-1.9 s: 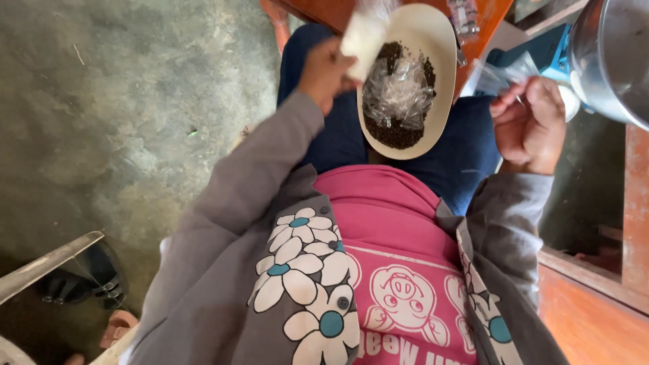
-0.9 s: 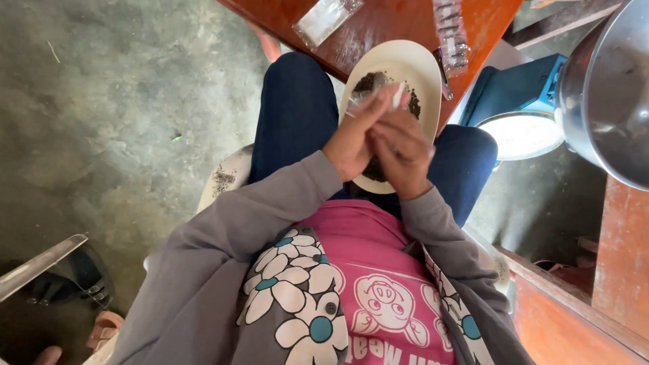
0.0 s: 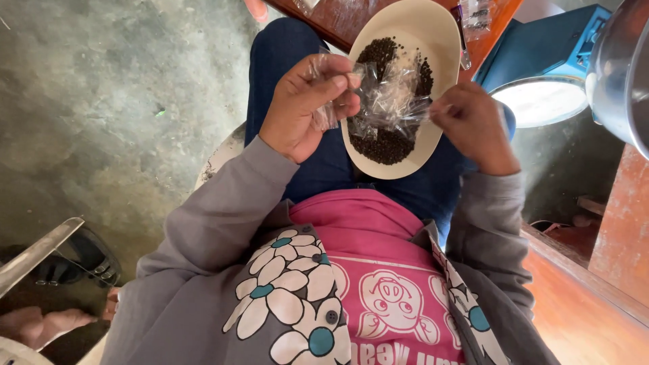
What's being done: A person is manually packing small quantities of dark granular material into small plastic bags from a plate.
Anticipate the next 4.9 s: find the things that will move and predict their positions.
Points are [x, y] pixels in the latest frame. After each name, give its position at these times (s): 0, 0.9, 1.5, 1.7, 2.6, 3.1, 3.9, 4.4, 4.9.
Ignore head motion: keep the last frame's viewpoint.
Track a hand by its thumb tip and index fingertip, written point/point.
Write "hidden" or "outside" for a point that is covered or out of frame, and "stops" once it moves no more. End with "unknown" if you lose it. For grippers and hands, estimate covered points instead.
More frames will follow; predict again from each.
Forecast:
small clear plastic bag: [408, 114] [416, 119] [436, 107] [413, 133] [384, 135] [380, 138] [396, 86] [406, 106] [411, 103]
small clear plastic bag: [330, 91] [369, 106] [366, 121] [365, 122] [360, 121] stops
left hand: [343, 82]/[347, 70] [350, 120]/[372, 103] [344, 145]/[352, 150] [350, 139]/[348, 147] [351, 147]/[349, 146] [339, 155]/[348, 155] [339, 155]/[343, 160] [338, 156]/[346, 159] [357, 165]/[379, 139]
right hand: [433, 114]/[433, 111] [441, 110]/[438, 128] [463, 107]/[454, 117] [428, 131]/[429, 134] [394, 134]/[381, 118] [387, 147]/[369, 124] [405, 85]/[396, 68] [421, 111]/[423, 109] [427, 100]/[425, 89]

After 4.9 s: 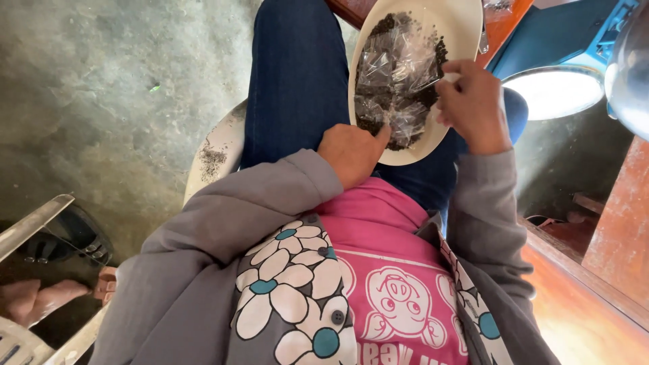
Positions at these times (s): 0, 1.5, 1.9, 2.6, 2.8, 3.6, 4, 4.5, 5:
small clear plastic bag: [428, 86] [467, 92] [419, 106] [409, 106] [400, 117] [396, 123] stops
left hand: [364, 150]/[389, 124] [359, 148]/[364, 152] [369, 145]/[367, 143] [369, 143]/[360, 154] [370, 142]/[357, 159] [353, 149]/[361, 152] stops
right hand: [444, 85]/[442, 72] [497, 100]/[494, 110] [438, 103]/[437, 98] [431, 115]/[428, 97] [420, 115]/[420, 107] [441, 90]/[428, 63] [446, 86]/[442, 58] [465, 83]/[454, 60] [462, 73]/[446, 51]

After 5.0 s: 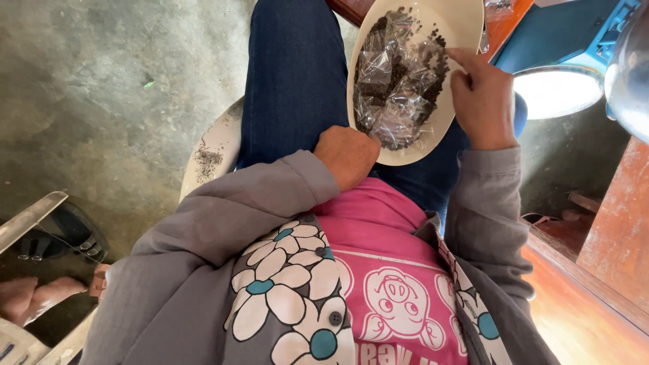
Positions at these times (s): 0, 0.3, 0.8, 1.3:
small clear plastic bag: [396, 125] [396, 125] [396, 125] [385, 106]
left hand: [353, 151]/[362, 150] [355, 151]/[360, 153] [356, 151]/[363, 152] [386, 85]/[393, 68]
right hand: [463, 74]/[447, 52] [428, 70]/[411, 44] [418, 60]/[403, 36] [418, 82]/[407, 88]

